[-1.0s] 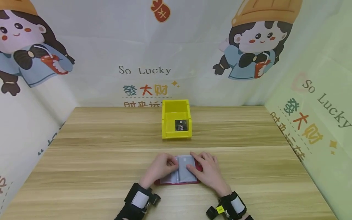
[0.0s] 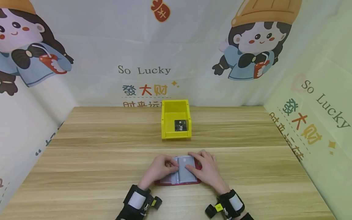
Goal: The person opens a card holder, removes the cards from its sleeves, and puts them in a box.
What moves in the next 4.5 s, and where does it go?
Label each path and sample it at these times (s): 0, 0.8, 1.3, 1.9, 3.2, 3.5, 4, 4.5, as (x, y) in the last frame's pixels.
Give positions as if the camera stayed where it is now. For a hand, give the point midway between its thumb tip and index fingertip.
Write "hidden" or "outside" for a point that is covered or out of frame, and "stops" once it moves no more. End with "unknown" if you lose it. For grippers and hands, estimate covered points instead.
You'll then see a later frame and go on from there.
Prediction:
left hand: (174, 163) (174, 164) (174, 160) (176, 159) (164, 156) (167, 159) (172, 157) (174, 158)
right hand: (182, 156) (185, 161) (183, 162) (178, 163) (182, 160) stops

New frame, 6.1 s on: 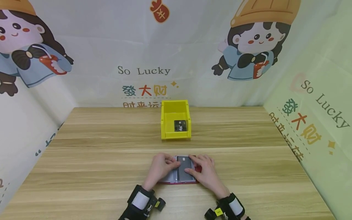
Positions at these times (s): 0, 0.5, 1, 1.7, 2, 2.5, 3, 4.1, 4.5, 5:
plain black chip card: (185, 169) (184, 169) (183, 169) (182, 169) (180, 169) (177, 168) (172, 167) (175, 134) (178, 126) (179, 121)
left hand: (174, 160) (174, 159) (173, 158) (173, 158) (173, 158) (170, 157) (166, 154) (169, 130) (171, 124) (172, 120)

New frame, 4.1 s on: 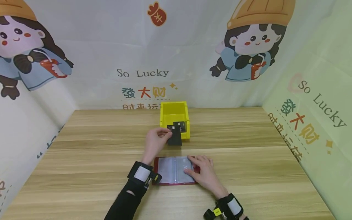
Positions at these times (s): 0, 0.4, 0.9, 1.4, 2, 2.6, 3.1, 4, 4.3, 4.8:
plain black chip card: (174, 135) (176, 127) (178, 122) (178, 124) (179, 126) stops
left hand: (168, 131) (169, 126) (171, 121) (173, 125) (176, 129) (177, 129) (175, 148) (169, 161) stops

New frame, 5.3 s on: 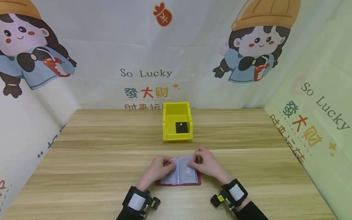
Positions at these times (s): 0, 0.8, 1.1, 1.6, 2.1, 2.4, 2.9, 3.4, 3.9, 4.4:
left hand: (172, 162) (169, 159) (169, 157) (166, 160) (164, 157) (168, 161) (174, 160) stops
right hand: (186, 160) (178, 164) (174, 166) (174, 167) (183, 162) (185, 161) stops

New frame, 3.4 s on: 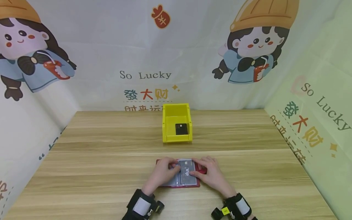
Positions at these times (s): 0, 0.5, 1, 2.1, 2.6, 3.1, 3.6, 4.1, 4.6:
black VIP card: (188, 172) (187, 172) (187, 173) (186, 172) (186, 172) (186, 172) (181, 171) (176, 171) (172, 170)
left hand: (175, 161) (175, 162) (176, 161) (176, 160) (176, 160) (176, 161) (172, 161) (167, 162) (163, 160)

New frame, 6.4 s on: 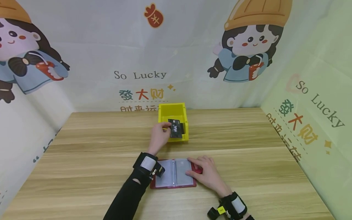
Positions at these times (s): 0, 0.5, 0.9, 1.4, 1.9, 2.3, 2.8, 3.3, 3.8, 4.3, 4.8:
left hand: (167, 125) (170, 122) (172, 125) (175, 129) (176, 130) (176, 130) (170, 148) (170, 165) stops

